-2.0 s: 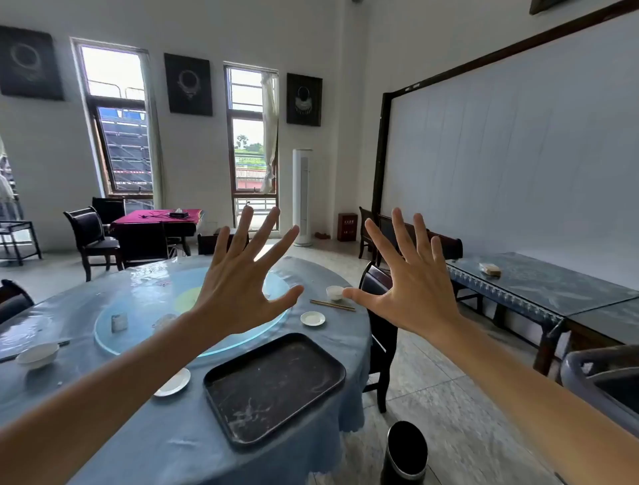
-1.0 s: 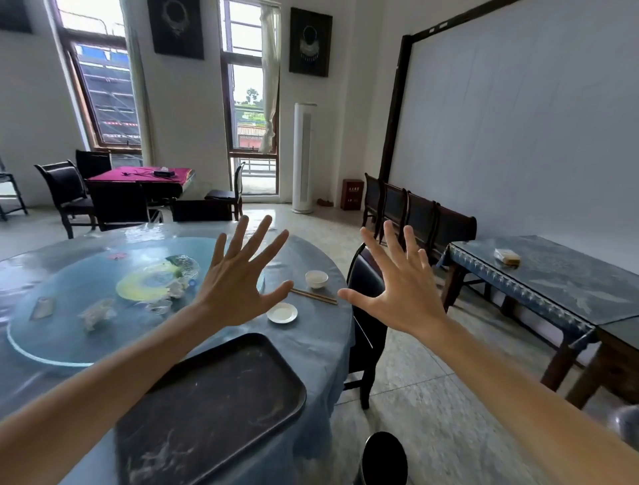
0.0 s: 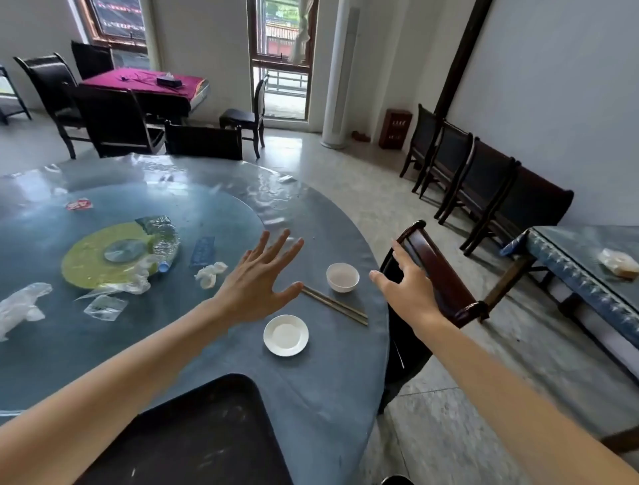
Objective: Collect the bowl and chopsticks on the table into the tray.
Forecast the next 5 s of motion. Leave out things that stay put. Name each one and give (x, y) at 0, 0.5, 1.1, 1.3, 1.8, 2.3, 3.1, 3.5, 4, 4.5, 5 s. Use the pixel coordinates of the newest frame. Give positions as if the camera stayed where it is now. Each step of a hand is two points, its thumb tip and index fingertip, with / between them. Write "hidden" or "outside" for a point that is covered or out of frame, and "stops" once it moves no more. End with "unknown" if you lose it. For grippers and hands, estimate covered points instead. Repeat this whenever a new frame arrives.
small white bowl: (342, 277) (342, 277) (342, 277) (342, 277) (346, 277) (342, 277) outside outside hidden hidden hidden
wooden chopsticks: (333, 304) (333, 304) (333, 304) (332, 302) (323, 312) (311, 323) outside outside hidden hidden hidden
left hand: (302, 285)/(300, 236) (307, 260)/(298, 257) (313, 279)/(310, 291) (317, 282)/(310, 292) (310, 288)/(307, 294) (292, 288)/(301, 289) outside unknown
right hand: (371, 272)/(392, 239) (367, 257)/(377, 257) (356, 276)/(354, 280) (355, 276)/(351, 278) (358, 279)/(353, 275) (357, 281)/(350, 276) outside outside unknown

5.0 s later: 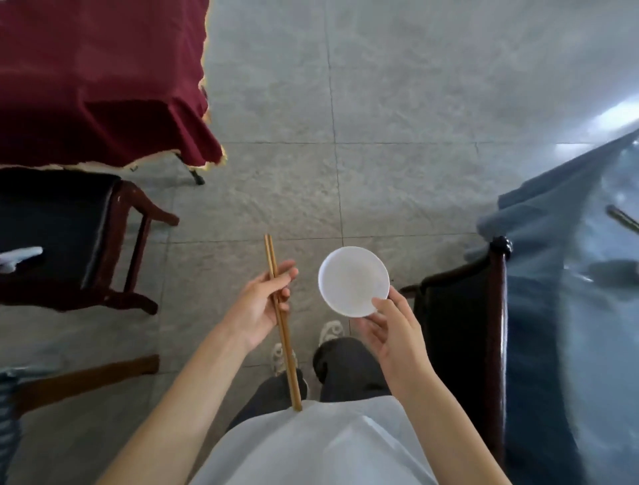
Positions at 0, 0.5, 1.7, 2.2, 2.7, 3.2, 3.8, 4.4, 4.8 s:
small white bowl: (353, 281) (412, 175) (579, 119) outside outside outside outside outside outside
wooden chopsticks: (283, 322) (346, 184) (534, 69) (612, 113) outside outside outside outside outside
wooden chopsticks: (624, 219) (624, 219) (624, 219) (624, 219) (624, 219) outside hidden hidden hidden
left hand: (293, 279)/(298, 265) (361, 163)/(369, 157) (559, 61)/(566, 64) outside outside outside outside outside outside
right hand: (372, 300)/(376, 282) (423, 189)/(428, 182) (574, 128)/(581, 138) outside outside outside outside outside outside

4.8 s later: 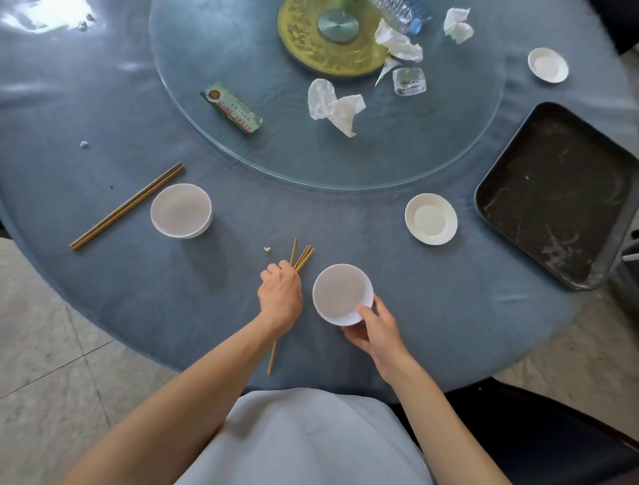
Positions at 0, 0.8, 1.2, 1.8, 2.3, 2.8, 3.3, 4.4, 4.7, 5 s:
small white bowl: (342, 294) (283, 256) (183, 205) (178, 203) (179, 205) (182, 213) (193, 242) outside outside outside
wooden chopsticks: (288, 285) (159, 258) (80, 213) (129, 188) (117, 198) (114, 199) (116, 219) outside outside outside
wooden chopsticks: (127, 206) (127, 206) (127, 206) (148, 189) hidden hidden hidden hidden hidden hidden
left hand: (285, 287)/(284, 277) (170, 221)/(182, 228) (95, 175)/(98, 190) (139, 179)/(137, 183) (137, 195)/(140, 186) (146, 192)/(138, 189) (144, 178)/(137, 189) outside outside outside
right hand: (357, 307)/(358, 290) (303, 276)/(296, 253) (206, 223)/(201, 204) (190, 220)/(201, 204) (184, 218)/(203, 208) (185, 231)/(202, 214) (193, 263)/(212, 247) outside outside outside

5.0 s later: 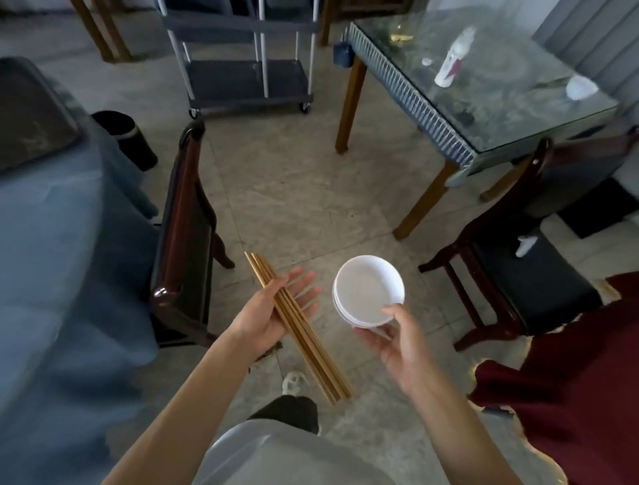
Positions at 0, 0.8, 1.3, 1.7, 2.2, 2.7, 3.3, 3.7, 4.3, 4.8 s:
small white bowl: (369, 290) (352, 130) (278, 79) (188, 43) (57, 40) outside outside stops
wooden chopsticks: (298, 327) (317, 163) (266, 110) (182, 73) (85, 78) (27, 109) (4, 152) outside outside outside
left hand: (290, 276)/(304, 273) (298, 131)/(306, 131) (239, 86)/(244, 88) (150, 57)/(154, 56) (38, 73)/(39, 77) outside outside outside outside outside
right hand: (380, 309)/(378, 298) (363, 141)/(357, 143) (291, 87)/(285, 90) (204, 48)/(198, 57) (75, 41)/(64, 49) outside outside outside outside outside

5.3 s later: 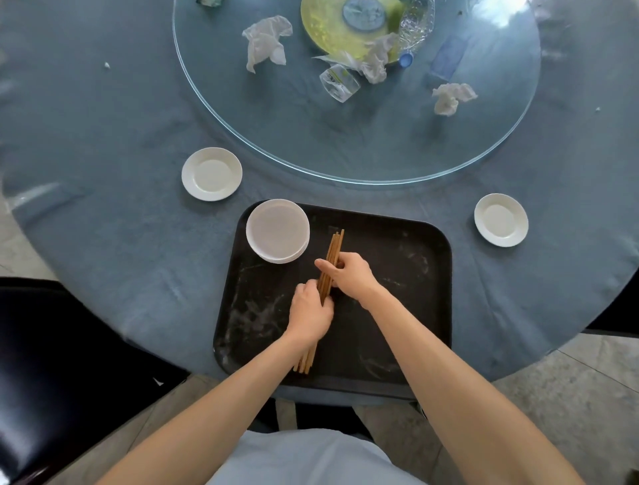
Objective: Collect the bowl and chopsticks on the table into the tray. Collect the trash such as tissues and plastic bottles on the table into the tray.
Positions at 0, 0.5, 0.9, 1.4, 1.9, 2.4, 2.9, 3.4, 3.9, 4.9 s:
small white saucer: (212, 174) (212, 174) (212, 174) (212, 174) (211, 173) (260, 123) (488, 178) (507, 218) (506, 216) (409, 246)
small white saucer: (501, 220) (501, 220) (501, 220) (501, 220) (501, 220) (501, 220) (501, 220) (502, 220) (504, 219) (409, 249)
left hand: (328, 294)/(322, 283) (317, 303)/(303, 278) (295, 298)/(295, 281) (155, 175)/(160, 174) (182, 182)/(181, 176) (225, 131)/(219, 120) (456, 178)/(463, 162) (482, 216)/(486, 205) (481, 215)/(484, 202) (385, 260)/(380, 225)
right hand: (316, 259)/(324, 270) (322, 304)/(332, 286) (327, 293)/(334, 277) (278, 157)/(274, 157) (242, 185)/(235, 177) (289, 140)/(295, 126) (509, 207)/(514, 195) (530, 241)/(530, 225) (530, 236)/(534, 220) (446, 259)/(447, 240)

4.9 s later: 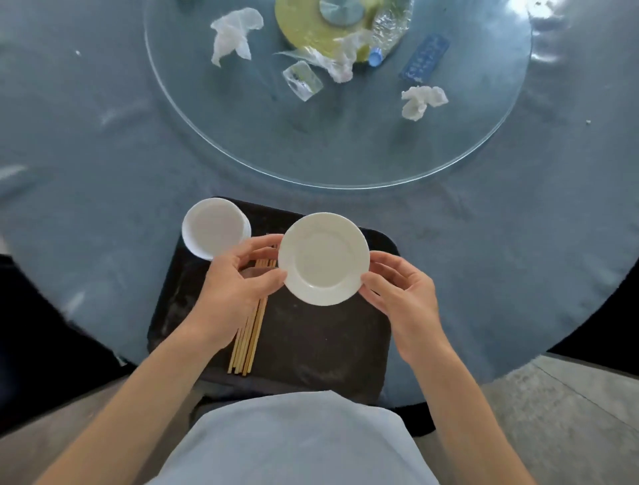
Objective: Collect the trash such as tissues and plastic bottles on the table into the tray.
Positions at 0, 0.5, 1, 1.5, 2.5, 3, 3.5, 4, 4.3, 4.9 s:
small white saucer: (323, 258) (198, 312) (200, 316) (200, 314) (200, 314) (200, 314) (200, 314) (200, 314) (200, 314) hidden
small white saucer: (323, 261) (197, 315) (198, 319) hidden hidden hidden hidden hidden hidden hidden
crumpled white tissue: (235, 34) (235, 34) (235, 34) (235, 34) (244, 25) (249, 36) (310, 163) (316, 256) (301, 260) (301, 260)
crumpled white tissue: (338, 58) (338, 58) (338, 58) (338, 58) (351, 47) (352, 62) (374, 185) (364, 263) (365, 285) (365, 285)
left hand: (289, 271)/(286, 236) (164, 337)/(159, 309) (162, 332)/(162, 314) (133, 249)/(145, 251) (258, 49)/(253, 27) (234, 47)/(243, 41) (281, 166)/(293, 126) (300, 267)/(315, 235) (321, 211)/(332, 172) (322, 84)/(320, 42)
right hand: (362, 275)/(366, 255) (227, 314)/(229, 295) (233, 313)/(232, 299) (245, 271)/(247, 269) (311, 56)/(324, 42) (337, 67)/(343, 58) (357, 197)/(372, 162) (336, 287)/(366, 259) (369, 229)/(398, 206) (405, 90)/(423, 66)

